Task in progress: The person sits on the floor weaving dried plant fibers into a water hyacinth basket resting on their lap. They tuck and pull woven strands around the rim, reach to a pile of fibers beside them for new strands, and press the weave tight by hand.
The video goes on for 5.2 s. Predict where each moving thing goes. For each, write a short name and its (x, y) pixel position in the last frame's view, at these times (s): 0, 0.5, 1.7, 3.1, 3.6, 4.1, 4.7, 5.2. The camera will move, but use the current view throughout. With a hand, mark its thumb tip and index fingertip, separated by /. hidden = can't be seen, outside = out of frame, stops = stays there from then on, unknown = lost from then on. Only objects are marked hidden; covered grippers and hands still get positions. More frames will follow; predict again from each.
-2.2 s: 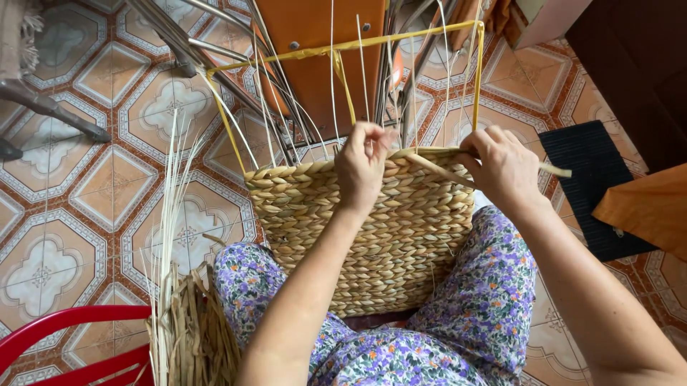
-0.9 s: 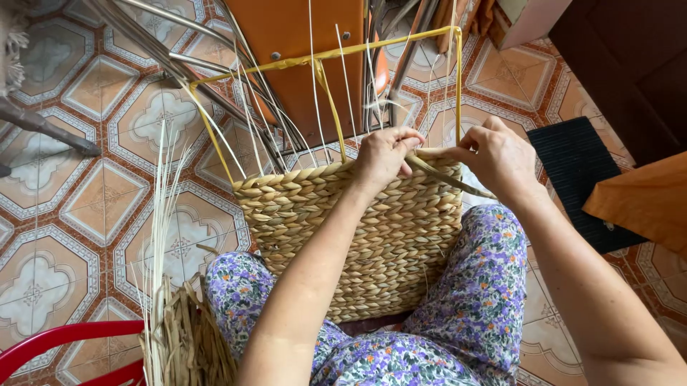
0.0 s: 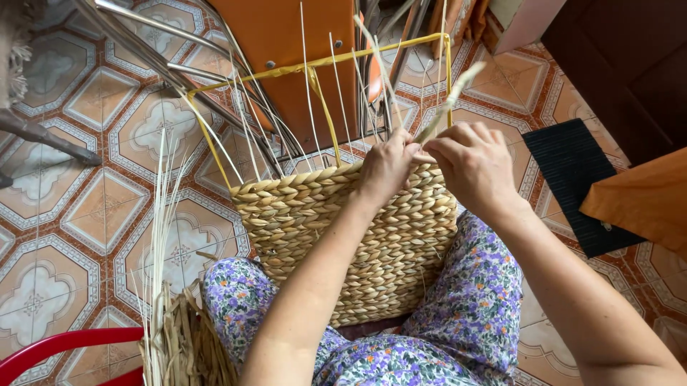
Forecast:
woven basket with yellow frame: (348, 231) (347, 234) (351, 230) (357, 231) hidden hidden (377, 222) (345, 232)
dried water hyacinth strand: hidden hidden hidden hidden hidden hidden (147, 342) (454, 205)
left hand: (413, 143)/(412, 145) (418, 149)/(419, 151) (434, 148)/(429, 146) (230, 253)/(228, 241) (147, 342)/(140, 336) (189, 340)/(180, 332) (133, 332)/(143, 323) (421, 200)/(419, 192)
right hand: (433, 152)/(431, 147) (423, 160)/(424, 153) (455, 140)/(448, 126) (464, 150)/(466, 153) unknown

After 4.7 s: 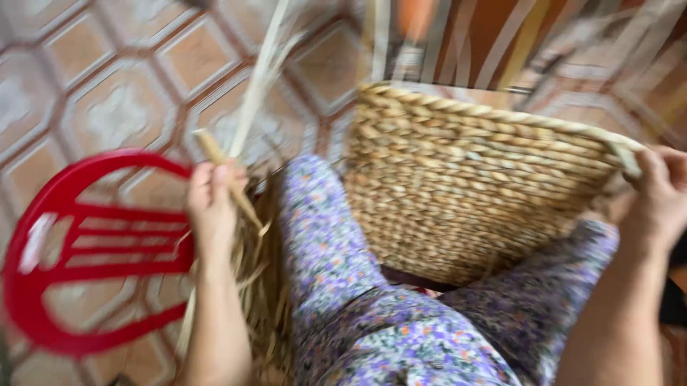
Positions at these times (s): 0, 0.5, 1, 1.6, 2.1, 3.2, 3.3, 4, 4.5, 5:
woven basket with yellow frame: (478, 182) (495, 174) (488, 173) (480, 168) (485, 165) (479, 162) (491, 158) (480, 164) (472, 164) (492, 174)
dried water hyacinth strand: (231, 184) (656, 206) outside outside outside (680, 165) outside outside (643, 120) (615, 151)
left hand: (224, 168)/(232, 165) (616, 181)/(615, 171) (656, 136)/(658, 127) (645, 126)/(645, 116) (655, 120)/(654, 114) (655, 97)/(652, 93) (679, 101)/(682, 90) (661, 115)/(667, 111) (651, 107)/(651, 90) (649, 151)/(660, 130)
right hand: (650, 164)/(647, 162) outside outside (645, 130)/(661, 129) (686, 145)/outside outside outside (661, 123)/(670, 111) (651, 133)/(653, 106) (670, 142)/(683, 118)

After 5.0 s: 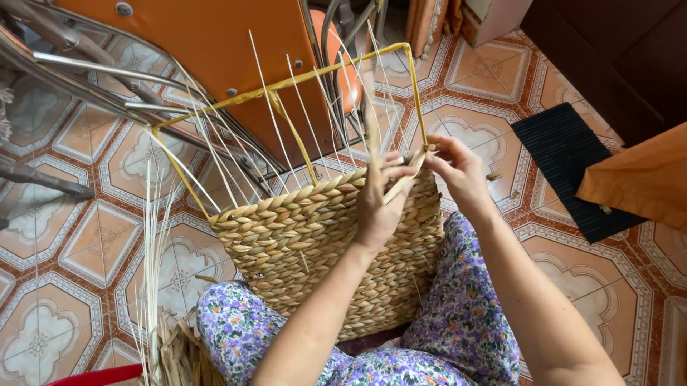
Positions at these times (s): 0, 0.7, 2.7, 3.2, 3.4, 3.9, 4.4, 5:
woven basket with yellow frame: (333, 247) (329, 249) hidden hidden hidden (370, 224) (340, 246) (326, 249)
dried water hyacinth strand: (399, 184) (400, 222) hidden hidden hidden (448, 219) (423, 243) (414, 248)
dried water hyacinth strand: hidden hidden hidden (185, 336) (171, 344) (99, 377) outside (285, 246)
left hand: (412, 178)/(404, 164) (407, 137)/(404, 131) (187, 344)/(191, 342) (178, 341)/(181, 338) (158, 339)/(155, 338) (55, 376)/(59, 368) outside (409, 154)/(405, 147)
right hand: (429, 159)/(425, 141) (418, 141)/(417, 136) unknown

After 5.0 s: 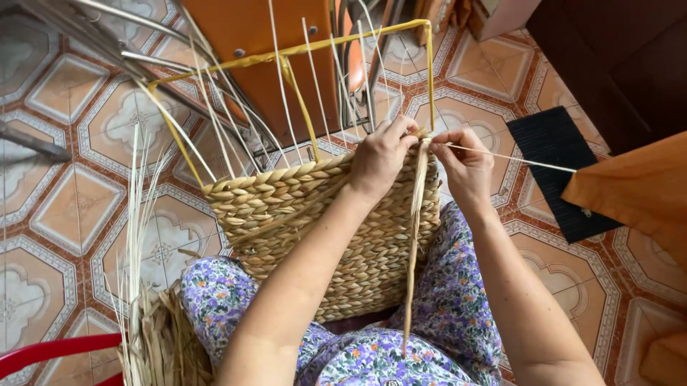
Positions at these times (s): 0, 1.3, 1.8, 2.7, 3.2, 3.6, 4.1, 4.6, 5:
dried water hyacinth strand: (414, 231) (350, 227) (319, 117) (285, 121) (283, 130) (247, 128) (282, 136) (362, 184) (368, 177)
dried water hyacinth strand: (288, 222) (402, 150) (296, 228) (375, 211) (368, 216) (355, 125) (301, 95) (307, 160) (246, 148)
left hand: (417, 138)/(413, 130) (380, 166)/(388, 153) (425, 162)/(408, 163) (370, 144)/(364, 141) (373, 137)/(379, 130) (334, 124)/(337, 112) (375, 130)/(386, 119) (386, 166)/(393, 147) (341, 152)/(339, 150)
right hand: (434, 144)/(438, 141) (430, 112)/(428, 111) (405, 129)/(408, 122) (405, 126)/(409, 123) (412, 127)/(407, 116) (388, 136)/(391, 129) (395, 129)/(400, 121) (388, 136)/(381, 133) (387, 138)/(392, 133)

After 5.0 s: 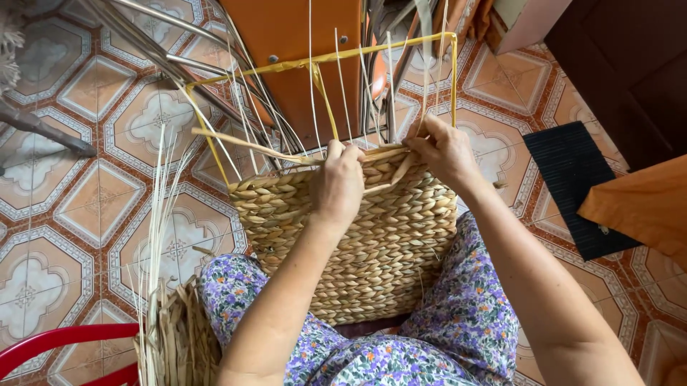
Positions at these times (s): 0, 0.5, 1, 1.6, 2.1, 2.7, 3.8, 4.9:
left hand: (361, 158)/(359, 157) (359, 172)/(363, 165) (384, 144)/(389, 136) (356, 153)/(357, 151) (366, 157)/(366, 149) (374, 164)/(372, 159) (357, 168)/(349, 154) (374, 146)/(372, 144)
right hand: (408, 147)/(413, 142) (413, 142)/(408, 131) (402, 143)/(408, 138) (395, 144)/(391, 140) (409, 128)/(405, 130) (385, 142)/(387, 141) (378, 140)/(383, 135) (379, 142)/(378, 135)

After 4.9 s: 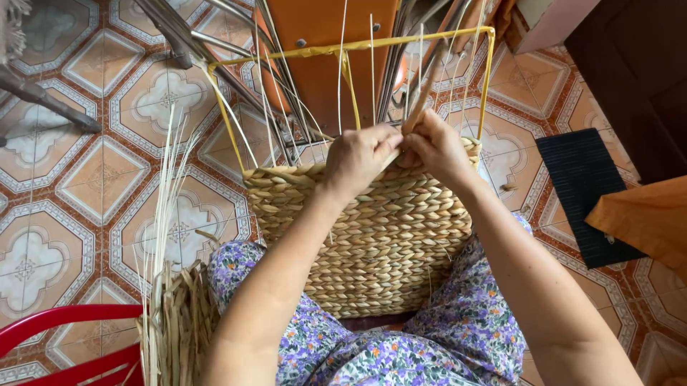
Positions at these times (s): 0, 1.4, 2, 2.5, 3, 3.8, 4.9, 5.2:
left hand: (401, 141)/(399, 139) (365, 155)/(353, 141) (377, 128)/(387, 125) (367, 167)/(351, 151) (352, 171)/(346, 169) (359, 130)/(347, 105) (337, 162)/(320, 155) (343, 151)/(343, 139)
right hand: (404, 137)/(404, 130) (379, 156)/(376, 141) (388, 137)/(385, 137) (382, 141)/(386, 136) (368, 163)/(362, 146) (371, 143)/(375, 142) (351, 158)/(348, 147) (355, 150)/(356, 141)

